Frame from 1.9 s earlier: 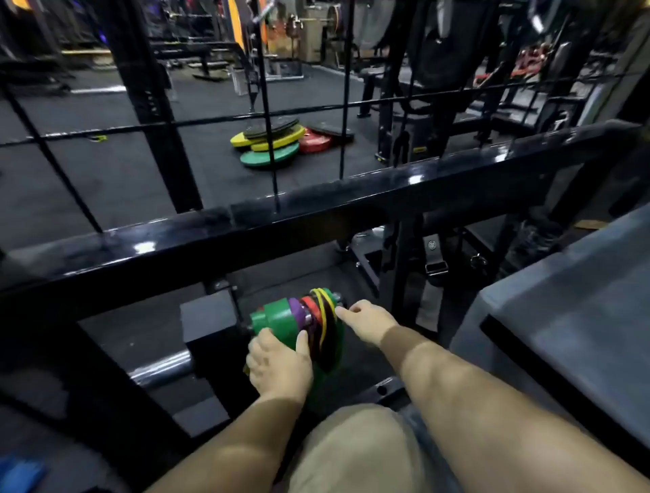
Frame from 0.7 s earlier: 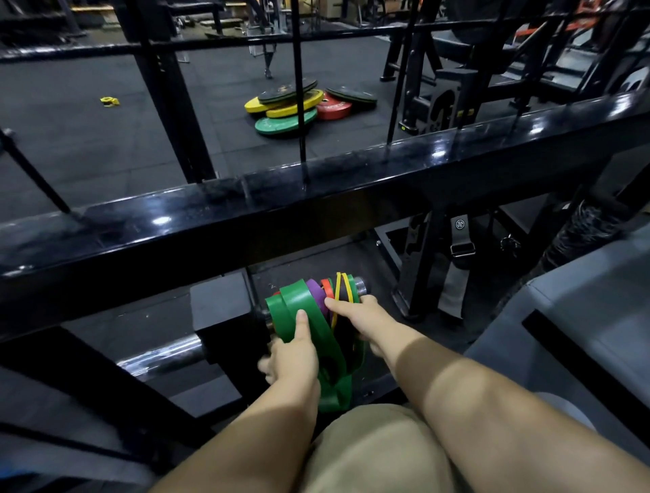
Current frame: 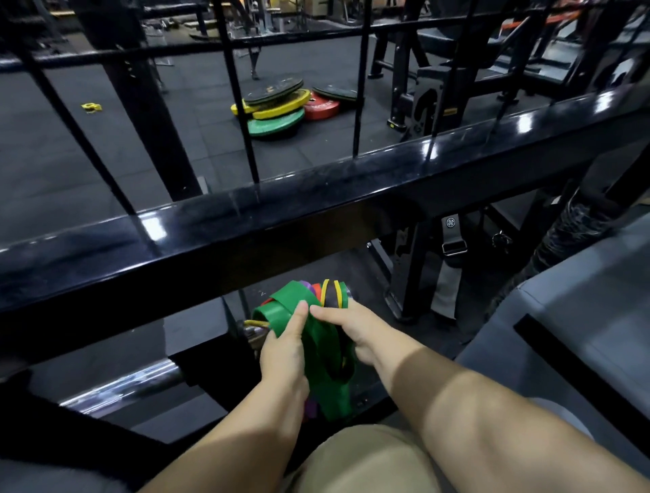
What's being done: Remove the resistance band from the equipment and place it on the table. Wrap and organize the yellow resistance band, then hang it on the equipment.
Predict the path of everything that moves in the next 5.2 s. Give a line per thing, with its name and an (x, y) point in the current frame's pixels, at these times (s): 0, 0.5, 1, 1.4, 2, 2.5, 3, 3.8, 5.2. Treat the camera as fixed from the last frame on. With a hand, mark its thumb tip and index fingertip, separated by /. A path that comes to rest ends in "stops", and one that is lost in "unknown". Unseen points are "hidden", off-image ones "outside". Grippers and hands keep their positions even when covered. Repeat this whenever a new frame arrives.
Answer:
bundle of multicolored resistance bands: (317, 337) (371, 318) (430, 319) (543, 296) outside outside outside outside outside
left hand: (311, 304)/(302, 313) (384, 273)/(390, 279) (481, 255)/(482, 262) outside unknown
right hand: (308, 311)/(307, 306) (381, 274)/(376, 276) (486, 269)/(481, 267) outside unknown

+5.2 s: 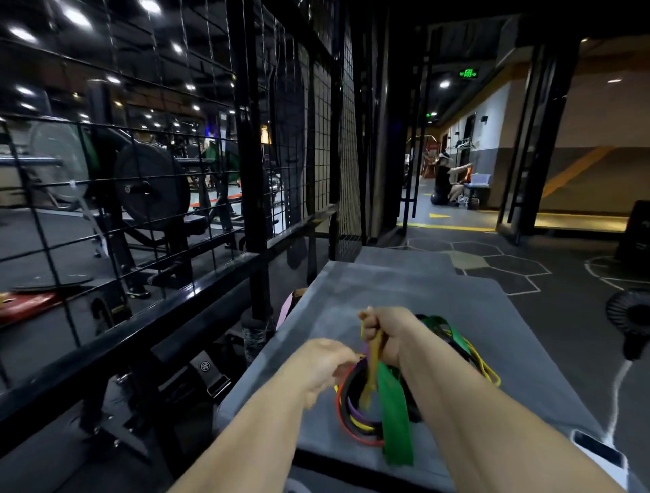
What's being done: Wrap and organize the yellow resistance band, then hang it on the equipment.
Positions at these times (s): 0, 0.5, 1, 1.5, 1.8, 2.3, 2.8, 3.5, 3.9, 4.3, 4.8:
thin yellow resistance band: (371, 366) (398, 363) (358, 329) (402, 301) (442, 293) (427, 289) (424, 282) (427, 285) (411, 280) (436, 278) (422, 250)
left hand: (363, 362)/(357, 360) (362, 317)/(381, 331) (385, 265)/(391, 276) (394, 263)/(409, 290) (411, 238)/(436, 248) (425, 197)/(441, 204) (445, 227)/(457, 262) (425, 199)/(427, 203) (461, 213)/(450, 220) (420, 198)/(450, 236) (438, 183)/(449, 192)
right hand: (367, 311)/(361, 316) (377, 327)/(379, 352) (406, 291)/(373, 303) (411, 224)/(418, 229) (404, 218)/(413, 225) (454, 221)/(419, 265) (457, 203)/(464, 201) (459, 214)/(428, 274) (429, 221)/(422, 223) (431, 198)/(436, 196) (451, 222)/(416, 248)

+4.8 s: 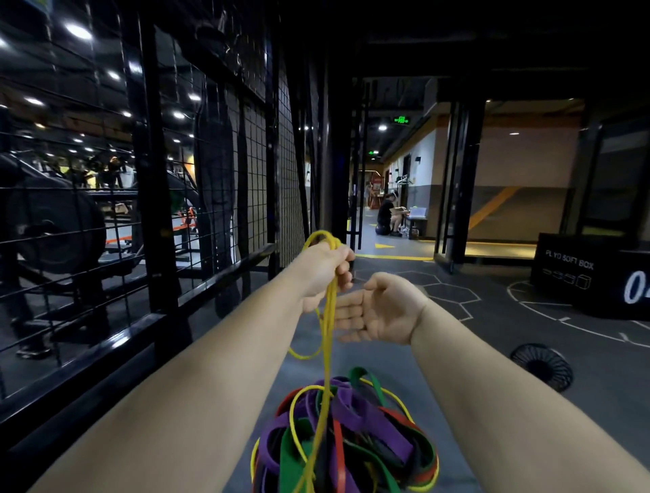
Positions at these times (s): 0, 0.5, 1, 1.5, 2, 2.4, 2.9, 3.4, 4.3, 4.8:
thin yellow resistance band: (328, 320) (313, 349) (344, 374) outside outside outside outside outside outside outside
left hand: (343, 247)/(352, 258) (353, 275)/(351, 311) (323, 273)/(343, 285) (315, 361)/(321, 369) outside outside outside outside outside outside
right hand: (358, 287)/(326, 313) (351, 250)/(347, 250) (326, 308)/(326, 332) outside outside outside outside outside outside outside

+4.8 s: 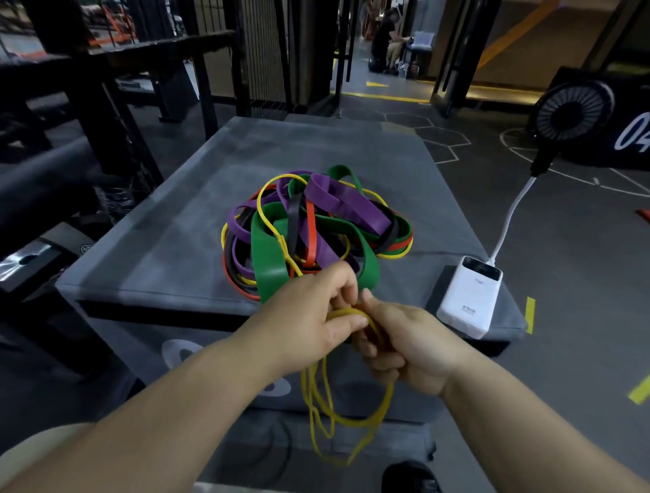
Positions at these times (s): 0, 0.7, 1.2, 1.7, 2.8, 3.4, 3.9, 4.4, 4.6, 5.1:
thin yellow resistance band: (343, 381) (355, 367) (347, 375) (404, 331) (392, 347) (384, 358) (382, 367) (374, 374) (390, 362) (410, 332)
left hand: (366, 317)/(354, 304) (362, 300)/(374, 308) (358, 278)/(370, 289) (360, 330)/(365, 345) (376, 345)/(376, 328) (364, 320)/(355, 313) (383, 312)/(376, 313) (387, 299)/(369, 295) (366, 291)/(380, 315) (373, 326)/(379, 344)
right hand: (357, 289)/(357, 329) (377, 291)/(379, 326) (382, 286)/(397, 339) (452, 225)/(435, 231) (380, 281)/(376, 285) (375, 289)/(375, 300) (388, 279)/(370, 336) (384, 289)/(388, 333) (392, 279)/(404, 314) (444, 256)/(444, 265)

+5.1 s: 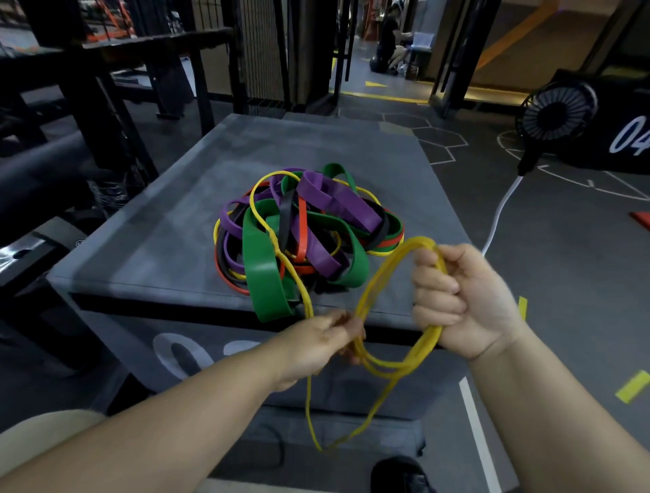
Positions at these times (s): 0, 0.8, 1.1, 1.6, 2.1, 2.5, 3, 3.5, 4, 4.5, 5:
thin yellow resistance band: (394, 325) (435, 318) (441, 314) (431, 315) (406, 327) (385, 326) (387, 353) (372, 357) (372, 349) (376, 360) (372, 367)
left hand: (360, 320)/(365, 338) (382, 373)/(378, 369) (377, 384)/(382, 397) (346, 364)/(348, 373) (383, 359)/(399, 354) (367, 350)/(352, 326) (370, 350)/(352, 326) (373, 315)/(362, 303) (352, 308)/(343, 299) (373, 306)/(356, 316) (362, 305)/(371, 297)
right hand: (427, 251)/(426, 260) (490, 227)/(493, 238) (511, 216)/(501, 228) (483, 223)/(477, 222) (415, 244)/(399, 255) (359, 281)/(370, 304) (364, 282)/(369, 305) (369, 285)/(371, 331) (385, 271)/(388, 306) (389, 267)/(367, 343) (376, 293)/(386, 326)

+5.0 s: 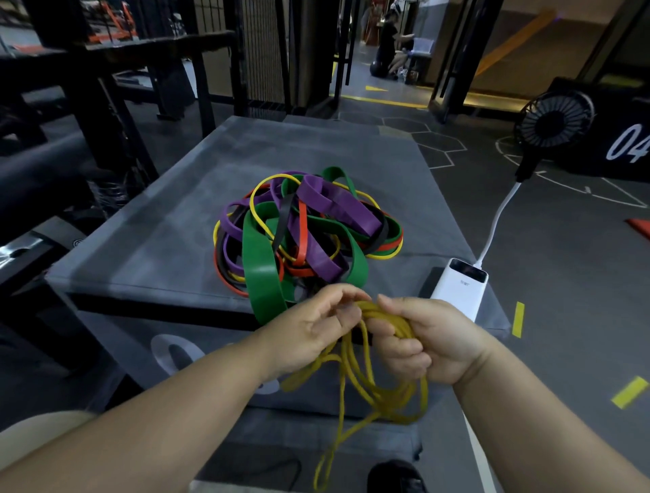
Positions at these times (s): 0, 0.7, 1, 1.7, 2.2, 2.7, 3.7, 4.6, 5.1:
thin yellow resistance band: (371, 371) (381, 346) (388, 343) (431, 315) (421, 316) (387, 334) (419, 331) (356, 334) (357, 353)
left hand: (362, 309)/(371, 301) (357, 307)/(352, 320) (361, 316)/(357, 328) (343, 371)/(341, 374) (357, 342)/(365, 346) (365, 336)/(355, 342) (337, 311)/(339, 314) (359, 295)/(357, 293) (367, 304)/(350, 294)
right hand: (376, 297)/(386, 330) (417, 258)/(414, 283) (428, 253)/(426, 274) (500, 230)/(498, 245) (471, 233)/(474, 237) (381, 268)/(398, 268) (422, 258)/(430, 257) (360, 283)/(347, 297) (367, 283)/(365, 309)

